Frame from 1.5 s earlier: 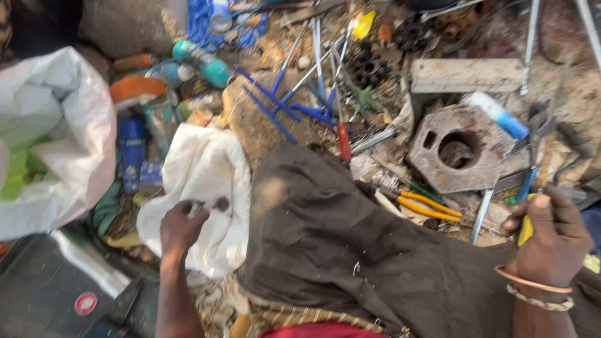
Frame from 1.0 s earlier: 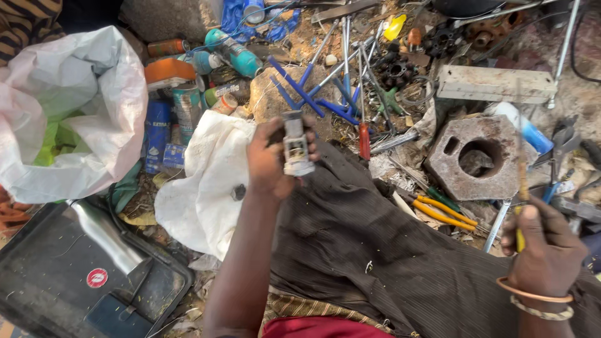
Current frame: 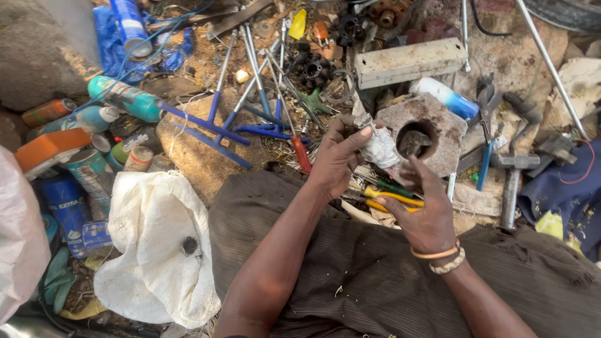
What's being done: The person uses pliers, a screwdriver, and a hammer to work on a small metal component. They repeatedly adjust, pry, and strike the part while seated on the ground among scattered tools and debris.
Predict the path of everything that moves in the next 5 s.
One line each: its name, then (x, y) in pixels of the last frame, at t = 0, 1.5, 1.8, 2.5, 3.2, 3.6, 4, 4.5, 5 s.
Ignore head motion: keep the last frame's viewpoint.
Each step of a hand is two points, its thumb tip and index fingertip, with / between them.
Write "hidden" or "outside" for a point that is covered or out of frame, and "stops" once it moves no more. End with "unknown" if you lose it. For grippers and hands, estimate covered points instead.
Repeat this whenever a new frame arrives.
small silver metal component: (377, 146) (385, 133) (385, 135) (385, 133) (388, 130) (389, 132) stops
pointed steel chisel: hidden (343, 133) (342, 128) (367, 99) (377, 99) (380, 101) stops
left hand: (365, 129)/(358, 125) (334, 138)/(327, 144) (337, 131)/(332, 134) (377, 101)/(366, 97) (387, 102)/(374, 99) (389, 107)/(376, 107) (393, 106)/(380, 102) stops
right hand: (380, 200)/(407, 161) (371, 153)/(391, 153) (368, 153)/(390, 156) (369, 151)/(396, 141) (381, 149)/(397, 145) (382, 152)/(396, 147) (378, 151)/(399, 141) stops

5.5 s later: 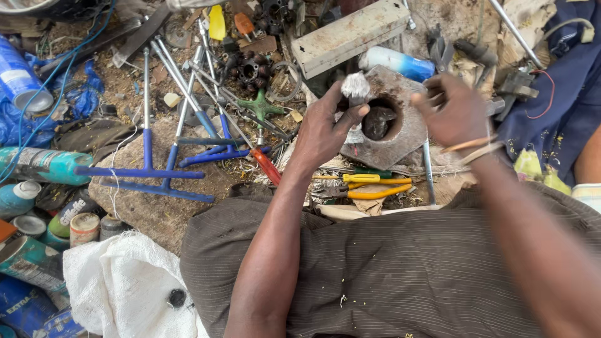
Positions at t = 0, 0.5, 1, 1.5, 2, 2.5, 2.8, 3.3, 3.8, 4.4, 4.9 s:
small silver metal component: (354, 134) (354, 134) (354, 134) (358, 130) (359, 127) (356, 124) (348, 124) (354, 126) (355, 123) (351, 123) (347, 120)
pointed steel chisel: (355, 99) (329, 102) (306, 105) (287, 127) (287, 127) (287, 127) (287, 127) (287, 127) (287, 127) (287, 127) (290, 118)
steel hammer with metal handle: (482, 125) (481, 124) (482, 122) (498, 105) (421, 114) (407, 121) (384, 129) (387, 122) (418, 102) (401, 99) (375, 105)
left hand: (367, 110)/(350, 77) (339, 112)/(337, 93) (307, 112)/(298, 99) (333, 122)/(354, 104) (333, 128)/(339, 123) (331, 129)/(334, 129) (333, 129)/(334, 129) (331, 127)/(335, 122) (328, 126)/(337, 119) (320, 116)/(335, 95) (304, 98)/(310, 77)
right hand: (417, 98)/(430, 91) (466, 144)/(487, 126) (467, 138)/(495, 124) (481, 121)/(494, 113) (415, 136)/(429, 131) (407, 135)/(419, 132) (388, 130)/(397, 111) (392, 136)/(399, 119) (407, 115)/(423, 115) (396, 113)/(423, 116) (352, 153)/(345, 114)

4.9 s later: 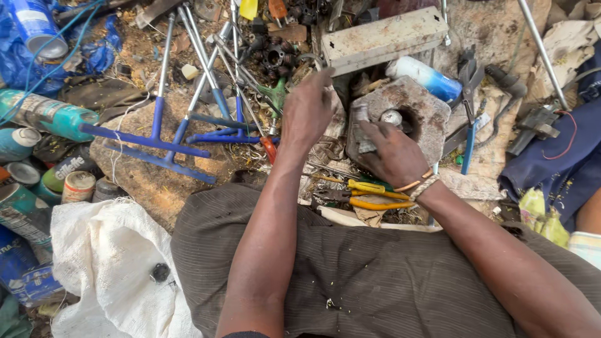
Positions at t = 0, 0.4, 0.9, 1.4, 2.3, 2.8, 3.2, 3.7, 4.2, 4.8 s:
small silver metal component: (362, 127) (367, 130) (367, 124) (369, 126) (368, 133) (369, 138) (375, 138) (384, 138) (392, 139) (392, 139)
pointed steel chisel: (304, 114) (307, 107) (311, 100) (329, 84) (370, 88) (380, 94) (391, 104) (395, 111) (402, 118) (412, 117)
steel hammer with metal handle: (392, 119) (392, 119) (392, 119) (392, 119) (392, 119) (392, 119) (399, 134) (407, 150) (489, 121) (551, 284)
left hand: (322, 96)/(333, 75) (315, 106)/(325, 106) (301, 110)/(302, 110) (328, 96)/(323, 86) (380, 103)/(365, 75) (389, 113)/(378, 78) (395, 123)/(387, 86) (395, 128)/(394, 87) (390, 131)/(400, 106) (396, 127)/(406, 106)
right hand: (360, 159)/(360, 120) (353, 158)/(369, 115) (351, 151)/(368, 109) (357, 150)/(372, 112) (359, 152)/(373, 114) (359, 153)/(374, 121) (394, 142)/(413, 117) (398, 167)/(417, 152) (457, 156)/(471, 124) (515, 219)/(523, 196)

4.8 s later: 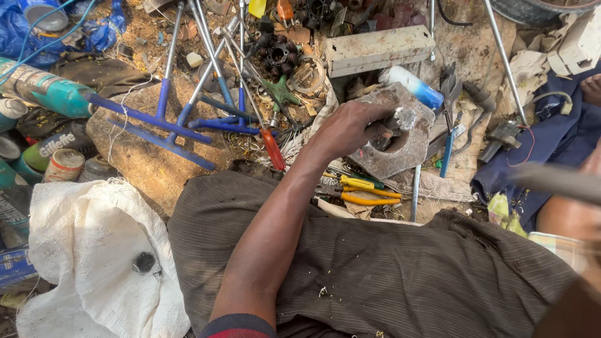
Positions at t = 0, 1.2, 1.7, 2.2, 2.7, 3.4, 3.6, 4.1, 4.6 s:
small silver metal component: (383, 137) hidden (373, 130) (353, 146) (348, 141) (354, 141) (354, 127) (360, 129) (364, 129)
pointed steel chisel: (401, 120) hidden hidden hidden (395, 199) (399, 138) (407, 127) (413, 129) (401, 132)
steel hammer with metal handle: (559, 182) (473, 132) (470, 118) (470, 118) (470, 118) (470, 118) (470, 118) hidden hidden
left hand: (386, 129)/(396, 110) (370, 135)/(377, 127) (354, 140)/(348, 128) (350, 147)/(340, 126) (338, 144)/(341, 120) (360, 127)/(339, 118) (366, 138)/(339, 120) (359, 151)/(354, 114) (357, 152)/(364, 112)
right hand: (498, 197)/(504, 179) (433, 169)/(443, 163) (387, 208)/(382, 207) (374, 220)/(376, 220) (404, 199)/(404, 191) (405, 156)/(401, 141) (415, 144)/(410, 130) (413, 140)/(429, 125) (398, 136)/(416, 115)

